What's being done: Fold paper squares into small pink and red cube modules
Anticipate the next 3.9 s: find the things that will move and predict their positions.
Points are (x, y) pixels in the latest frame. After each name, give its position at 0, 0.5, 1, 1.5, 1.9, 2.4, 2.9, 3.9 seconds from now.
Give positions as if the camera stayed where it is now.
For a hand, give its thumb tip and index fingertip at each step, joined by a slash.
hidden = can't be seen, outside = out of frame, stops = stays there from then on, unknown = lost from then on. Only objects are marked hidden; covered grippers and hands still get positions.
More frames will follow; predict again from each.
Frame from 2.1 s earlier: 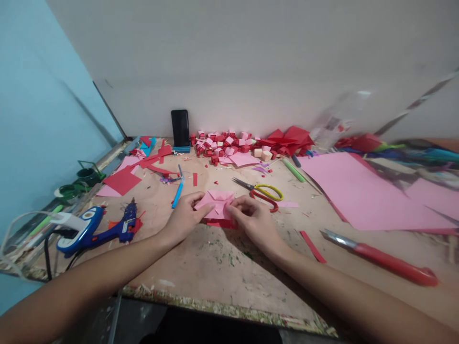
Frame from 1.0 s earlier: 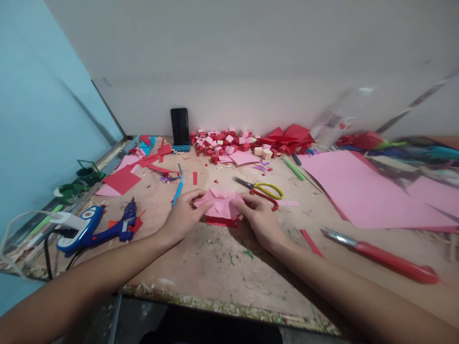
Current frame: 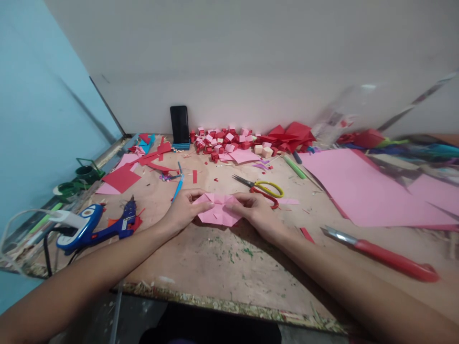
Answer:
pink folded paper square: (219, 210) (221, 214) (220, 215) (220, 210) (219, 210) (221, 219) (220, 215) (216, 222)
left hand: (217, 204)/(216, 202) (217, 205)/(217, 201) (217, 203)/(218, 206) (217, 205)/(215, 201) (212, 197)/(209, 206) (219, 209)/(218, 211) (218, 207)/(216, 209) (219, 218)/(222, 207)
right hand: (226, 204)/(224, 210) (225, 207)/(218, 208) (227, 208)/(216, 206) (225, 205)/(221, 209) (225, 205)/(223, 213) (221, 211)/(220, 217) (224, 208)/(222, 215) (223, 223)/(216, 216)

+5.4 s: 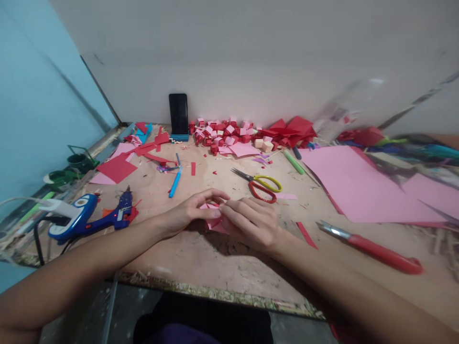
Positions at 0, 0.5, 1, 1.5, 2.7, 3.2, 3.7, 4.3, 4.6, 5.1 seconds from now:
pink folded paper square: (217, 218) (220, 219) (215, 205) (223, 195) (223, 199) (221, 203) (219, 210) (219, 210) (218, 208) (217, 204)
left hand: (222, 214)/(230, 199) (224, 214)/(229, 200) (214, 194)/(213, 186) (201, 179)/(205, 186) (217, 199)/(216, 209) (212, 194)/(212, 202) (217, 198)/(219, 199) (218, 199)/(219, 199) (216, 195)/(218, 199) (214, 198)/(216, 197)
right hand: (224, 216)/(215, 209) (234, 204)/(226, 200) (219, 203)/(217, 204) (225, 192)/(228, 204) (227, 197)/(226, 190) (224, 203)/(228, 207) (221, 202)/(224, 207) (221, 202)/(218, 204) (221, 202)/(216, 199) (221, 201)/(218, 203)

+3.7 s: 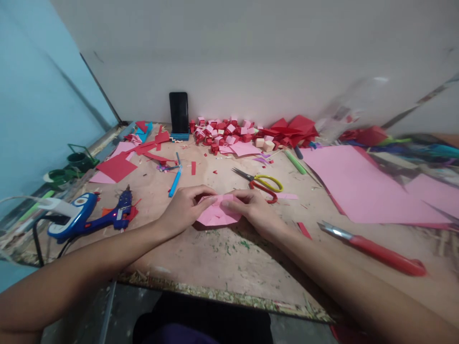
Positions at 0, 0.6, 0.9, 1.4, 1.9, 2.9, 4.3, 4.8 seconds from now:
pink folded paper square: (219, 210) (219, 209) (218, 207) (217, 204) (219, 200) (222, 198) (216, 198) (218, 200)
left hand: (218, 198)/(219, 199) (218, 199)/(219, 199) (216, 194)/(218, 198) (214, 198)/(216, 196) (211, 192)/(209, 200) (215, 195)/(218, 185) (213, 189)/(215, 202) (221, 197)/(222, 195)
right hand: (222, 201)/(224, 207) (221, 202)/(218, 204) (221, 201)/(216, 199) (222, 201)/(219, 203) (226, 193)/(229, 204) (231, 185)/(235, 195) (225, 194)/(224, 199) (222, 199)/(221, 197)

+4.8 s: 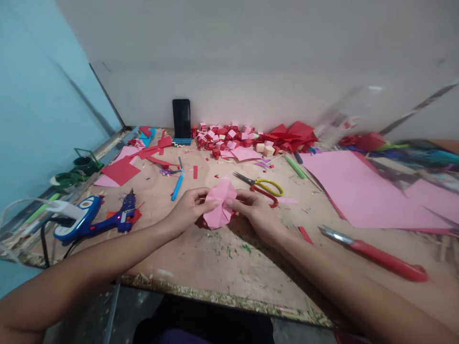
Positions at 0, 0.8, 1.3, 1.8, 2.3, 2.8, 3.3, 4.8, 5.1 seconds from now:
pink folded paper square: (219, 204) (225, 206) (224, 211) (226, 220) (232, 217) (232, 218) (224, 218) stops
right hand: (224, 203)/(222, 201) (227, 197)/(225, 204) (225, 202)/(220, 208) (221, 206)/(221, 210) (223, 204)/(227, 212) (223, 204)/(227, 214) (226, 201)/(224, 204) (222, 204)/(226, 202) (221, 206)/(220, 206)

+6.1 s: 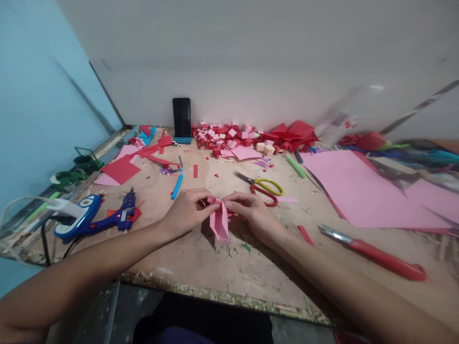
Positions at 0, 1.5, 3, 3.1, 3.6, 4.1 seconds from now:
right hand: (223, 202)/(222, 204) (219, 205)/(217, 215) (222, 203)/(221, 205) (221, 202)/(220, 205) (226, 197)/(225, 199) (219, 206)/(218, 207)

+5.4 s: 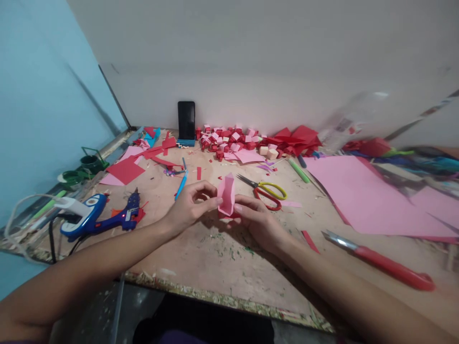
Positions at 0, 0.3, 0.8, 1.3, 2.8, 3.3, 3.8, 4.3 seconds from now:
pink folded paper square: (227, 196) (224, 196) (226, 199) (227, 201) (220, 202) (221, 209) (226, 205) (226, 206)
left hand: (224, 199)/(219, 200) (225, 202)/(218, 202) (227, 205)/(223, 202) (226, 208)/(225, 207) (219, 204)/(221, 186) (217, 205)/(221, 193) (226, 207)/(221, 206) (226, 205)/(222, 206)
right hand: (231, 205)/(225, 203) (229, 204)/(225, 203) (230, 204)/(231, 200) (230, 203)/(229, 204) (223, 210)/(219, 201) (226, 206)/(225, 210) (231, 200)/(230, 203) (229, 205)/(229, 203)

